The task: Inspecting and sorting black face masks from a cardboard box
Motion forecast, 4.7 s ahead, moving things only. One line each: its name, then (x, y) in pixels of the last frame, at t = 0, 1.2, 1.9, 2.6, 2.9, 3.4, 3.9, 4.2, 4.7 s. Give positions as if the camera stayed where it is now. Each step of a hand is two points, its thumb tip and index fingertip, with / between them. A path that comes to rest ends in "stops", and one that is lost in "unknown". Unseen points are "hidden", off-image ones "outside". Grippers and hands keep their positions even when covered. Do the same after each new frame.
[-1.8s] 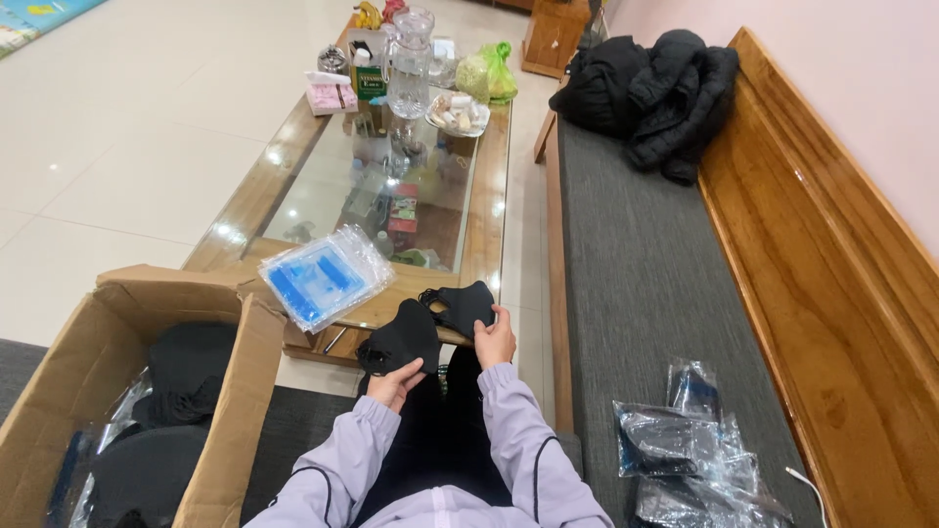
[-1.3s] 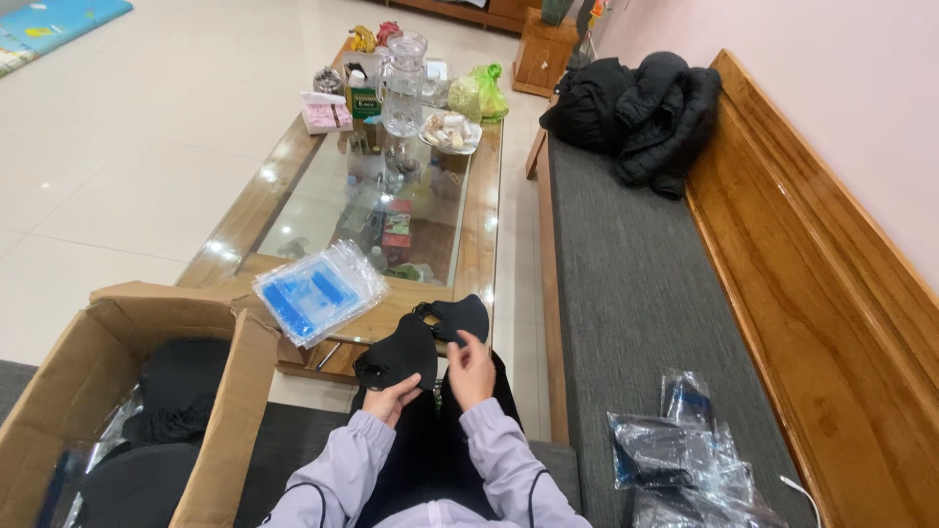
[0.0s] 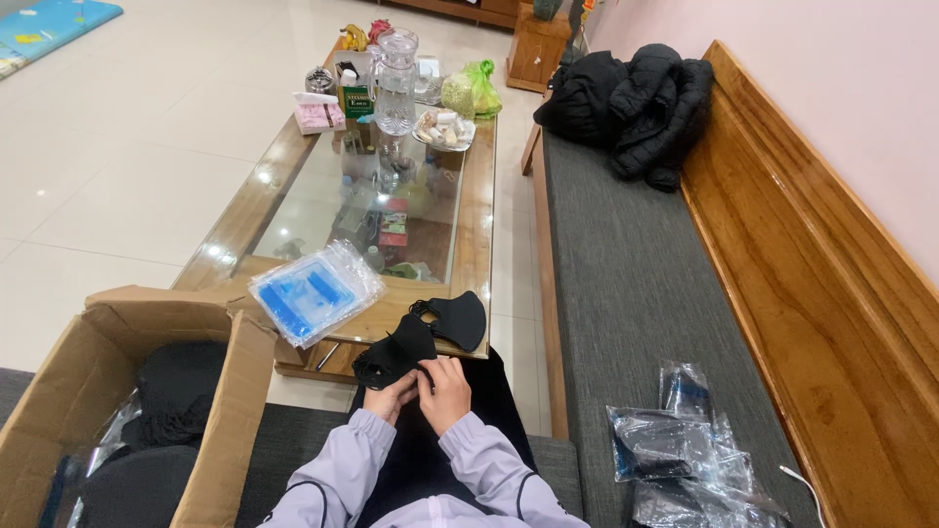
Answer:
black face mask: (414, 339) (407, 339) (455, 319) stops
right hand: (417, 371)/(417, 363) (425, 363)/(419, 358) (469, 332)/(475, 330) (468, 332)/(473, 318) (447, 342)/(453, 325) (421, 371)/(437, 337) (420, 375)/(432, 339) (419, 374)/(419, 357) (426, 368)/(426, 357)

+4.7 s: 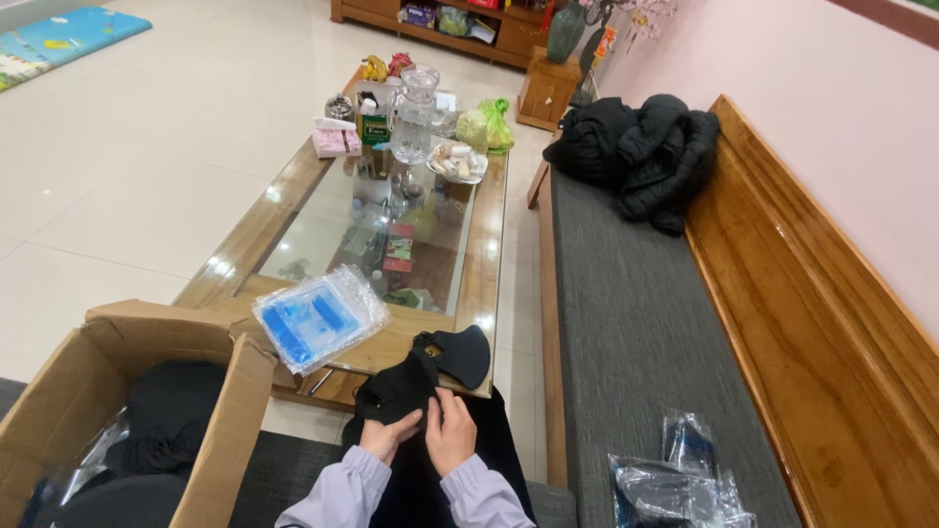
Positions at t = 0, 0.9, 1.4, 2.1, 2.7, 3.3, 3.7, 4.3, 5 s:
black face mask: (411, 378) (460, 359) (458, 358) (461, 361) (461, 361) (461, 361) (461, 361) hidden hidden
black face mask: hidden hidden hidden hidden hidden (414, 380) (411, 379) (457, 353) (459, 362)
right hand: (432, 400)/(433, 389) (476, 371)/(487, 362) (473, 373)/(481, 360) (419, 406)/(433, 378) (426, 389)/(429, 363) (416, 405)/(417, 396) (421, 407)/(420, 399) (466, 375)/(470, 373) (473, 379)/(483, 361)

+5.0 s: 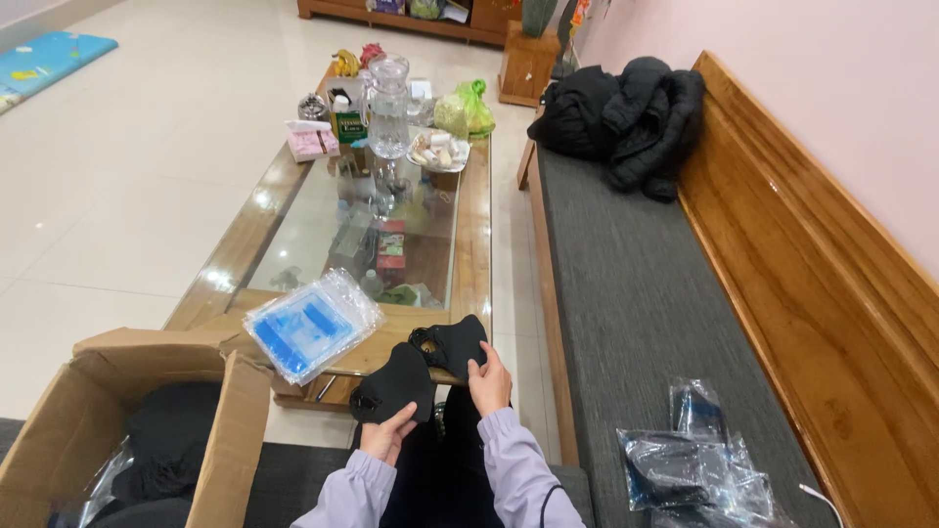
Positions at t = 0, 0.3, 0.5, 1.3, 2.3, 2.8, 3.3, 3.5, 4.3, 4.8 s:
stack of black face masks: (396, 387) (396, 386) (396, 385) (396, 398) (389, 403) (388, 401) (376, 396) (377, 397) (385, 391) (390, 389)
black face mask: hidden hidden hidden hidden hidden hidden (397, 371) (400, 368) (453, 347) (453, 346)
right hand: (472, 360)/(481, 341) (471, 359)/(480, 341) (470, 360)/(479, 341) (422, 373)/(427, 345) (421, 376)/(412, 370) (412, 388)/(410, 366) (411, 406)/(404, 394) (418, 399)/(415, 392) (472, 364)/(473, 362) (475, 364)/(482, 353)

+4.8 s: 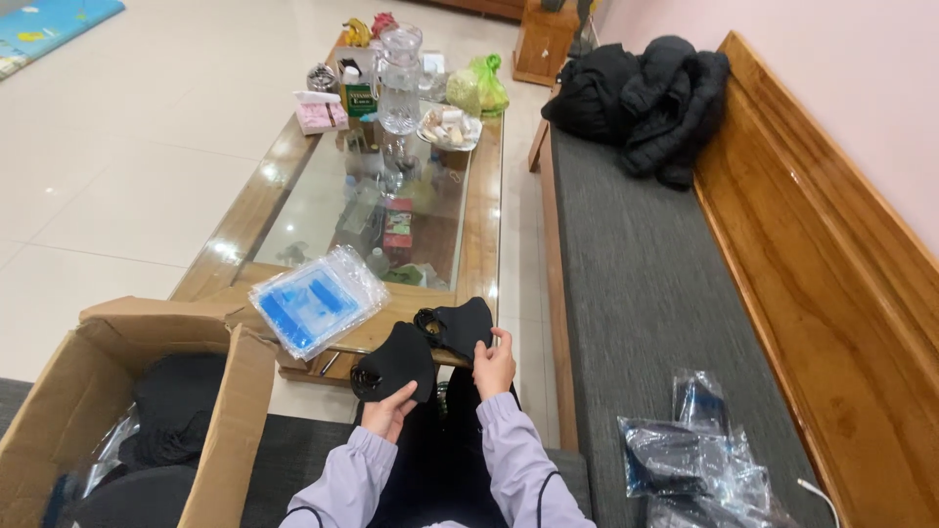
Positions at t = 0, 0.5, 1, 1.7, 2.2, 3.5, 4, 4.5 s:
stack of black face masks: (398, 364) (408, 365) (411, 370) (417, 370) (407, 377) stops
black face mask: hidden hidden hidden hidden (428, 363) (426, 354) (462, 323) (464, 326)
left hand: (415, 385)/(401, 362) (426, 385)/(413, 363) (432, 387)/(429, 383) (445, 381)/(421, 368) (448, 381)/(430, 368) (443, 384)/(427, 371) (426, 386)/(423, 384) (429, 387)/(415, 374)
right hand: (482, 343)/(489, 333) (467, 346)/(472, 328) (436, 387)/(441, 356) (443, 389)/(452, 350) (448, 383)/(454, 369) (442, 384)/(443, 374) (476, 348)/(477, 345) (481, 343)/(496, 330)

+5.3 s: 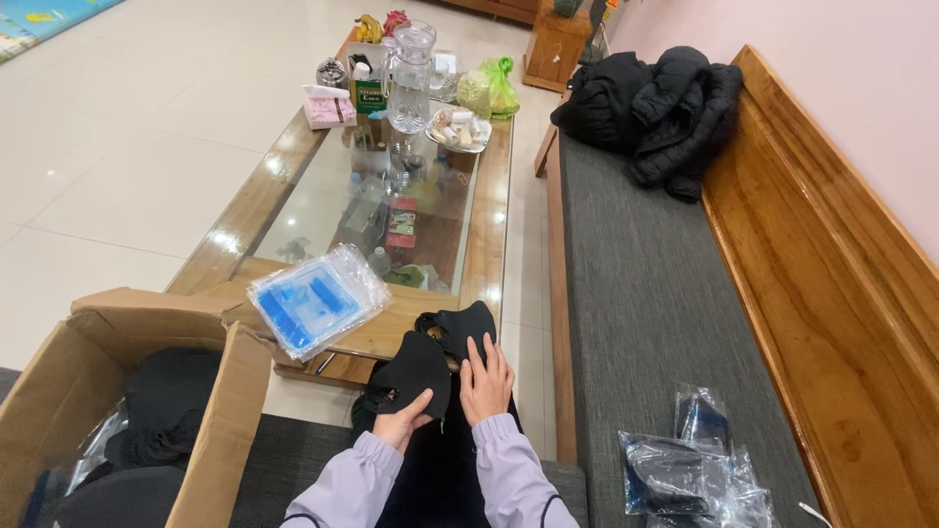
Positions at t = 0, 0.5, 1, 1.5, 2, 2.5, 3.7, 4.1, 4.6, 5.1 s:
stack of black face masks: (411, 377) (412, 381) (407, 389) (395, 387) (393, 382) (399, 384) (400, 382) (405, 380) (409, 381) (407, 391)
black face mask: hidden hidden hidden hidden (417, 361) (460, 334) stops
left hand: (430, 393)/(418, 372) (429, 397)/(418, 376) (436, 405)/(427, 389) (425, 398)/(419, 382) (424, 402)/(413, 384) (416, 400)/(405, 380) (419, 399)/(406, 377) (420, 397)/(409, 373) (428, 405)/(421, 383) (431, 411)/(423, 389)
right hand: (466, 362)/(468, 337) (461, 364)/(467, 338) (435, 371)/(434, 351) (428, 380)/(430, 374) (435, 385)/(432, 381) (474, 357)/(482, 354) (454, 367)/(459, 341) (451, 367)/(453, 342) (437, 385)/(446, 354) (435, 376)/(435, 350)

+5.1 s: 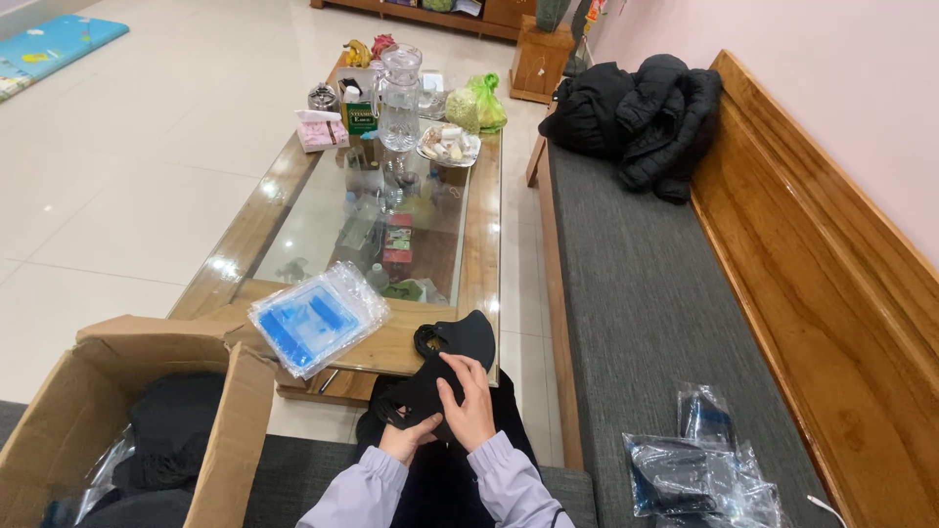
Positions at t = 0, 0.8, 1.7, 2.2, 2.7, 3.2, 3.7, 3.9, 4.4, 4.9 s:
stack of black face masks: (415, 396) (395, 390) (404, 388) (407, 386) (411, 385) (413, 385) (418, 385) (420, 392) (417, 396) (413, 399)
black face mask: hidden (419, 366) (464, 341) stops
left hand: (440, 415)/(430, 395) (425, 401)/(419, 386) (423, 408)/(412, 386) (426, 406)/(412, 385) (427, 403)/(413, 382) (430, 404)/(416, 383) (434, 413)/(422, 388) (440, 418)/(431, 394) stops
right hand: (441, 378)/(441, 353) (433, 393)/(433, 385) (480, 363)/(486, 361) (476, 363)/(485, 343) (469, 367)/(478, 347) (448, 375)/(459, 352) (442, 388)/(451, 359) (443, 382)/(455, 349) (446, 377)/(443, 357) (442, 378)/(447, 378)

